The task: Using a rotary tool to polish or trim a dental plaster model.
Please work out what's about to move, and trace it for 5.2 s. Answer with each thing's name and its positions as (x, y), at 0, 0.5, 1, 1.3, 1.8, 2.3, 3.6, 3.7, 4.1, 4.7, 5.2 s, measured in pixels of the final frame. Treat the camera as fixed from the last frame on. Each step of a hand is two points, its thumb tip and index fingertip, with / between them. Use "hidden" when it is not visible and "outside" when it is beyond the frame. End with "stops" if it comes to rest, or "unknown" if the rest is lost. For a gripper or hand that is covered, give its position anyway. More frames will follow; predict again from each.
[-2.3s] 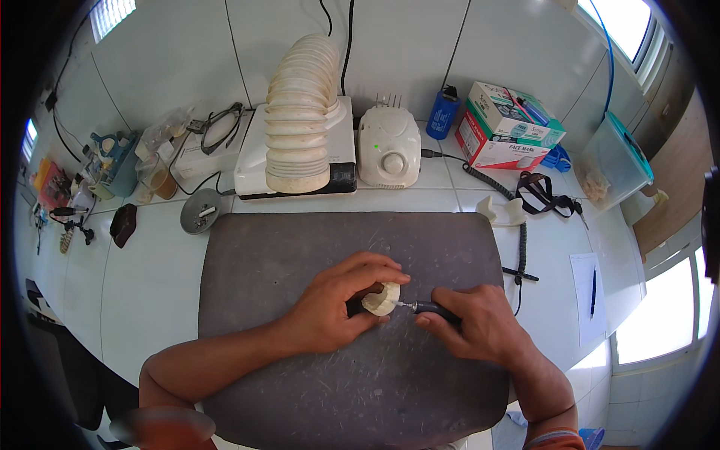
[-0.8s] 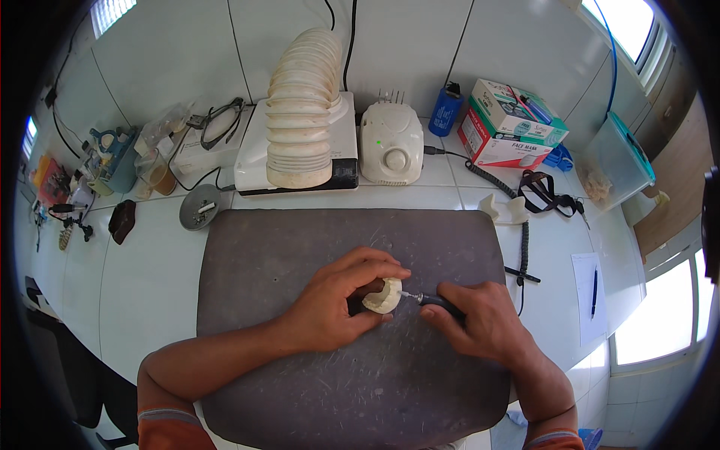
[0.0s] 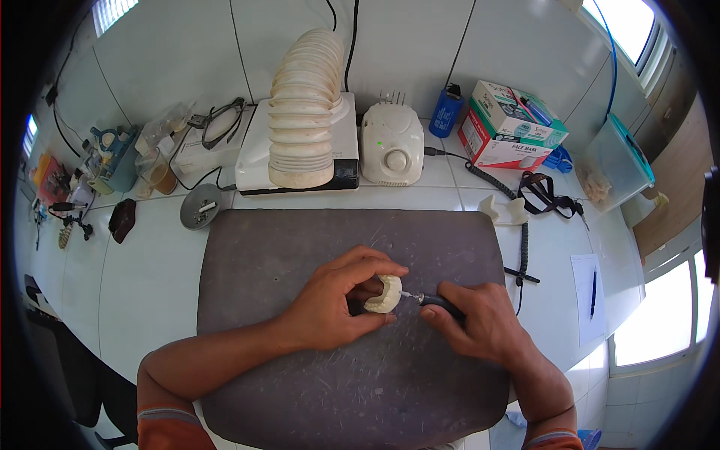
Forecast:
left hand: (390, 320)/(406, 273) (390, 322)/(404, 275) (391, 325)/(401, 278) (391, 326)/(401, 280) (392, 328)/(400, 280) (391, 328)/(399, 281) stops

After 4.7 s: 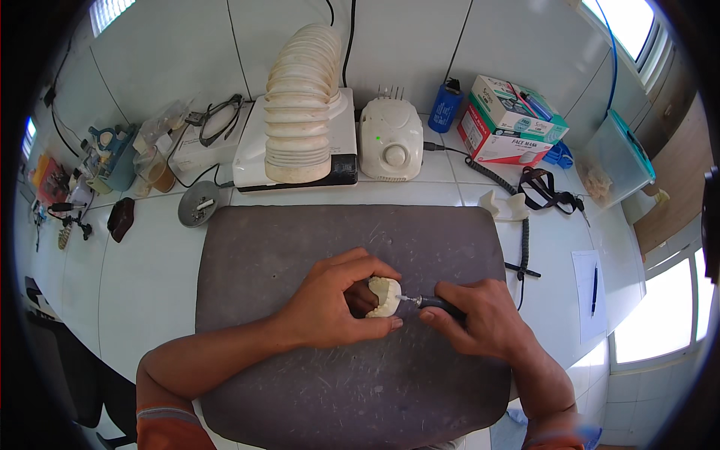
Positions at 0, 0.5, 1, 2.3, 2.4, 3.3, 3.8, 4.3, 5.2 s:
cream dental plaster model: (387, 297) (387, 296) (387, 296) (386, 296) (387, 296) (386, 291) (383, 278) (384, 291) (381, 296)
black rotary handpiece: (439, 304) (439, 304) (439, 305) (440, 302) (439, 304) (441, 300) (443, 281) (440, 297) (438, 303)
left hand: (395, 327)/(399, 282) (395, 327)/(397, 282) (396, 326)/(397, 282) (396, 326)/(396, 284) (396, 326)/(396, 284) (394, 321)/(396, 277) (385, 309)/(403, 263) (385, 314)/(405, 273) (379, 312)/(402, 277)
right hand: (425, 314)/(453, 314) (424, 315)/(451, 313) (422, 319)/(450, 314) (422, 317)/(450, 313) (422, 318)/(450, 314) (423, 308)/(452, 310) (426, 286)/(447, 296) (421, 305)/(450, 308) (418, 312)/(450, 314)

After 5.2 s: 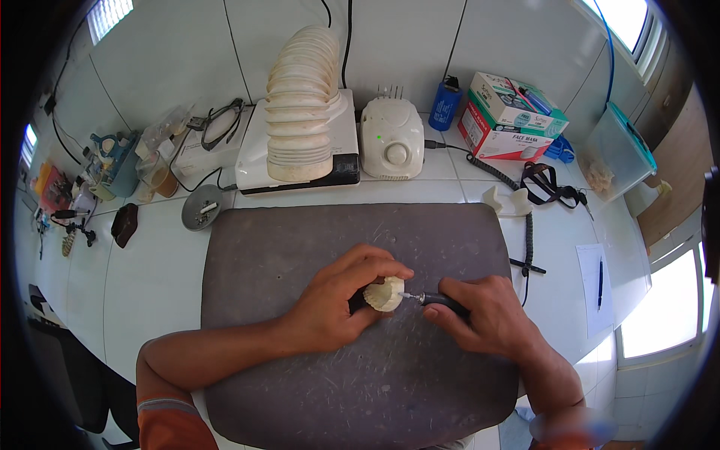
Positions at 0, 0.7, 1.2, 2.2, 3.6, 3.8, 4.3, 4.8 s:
left hand: (384, 311)/(407, 275) (387, 313)/(407, 274) (387, 314)/(407, 276) (388, 317)/(409, 278) (393, 315)/(402, 257) (390, 316)/(404, 262) (390, 319)/(405, 267) (391, 321)/(408, 270)

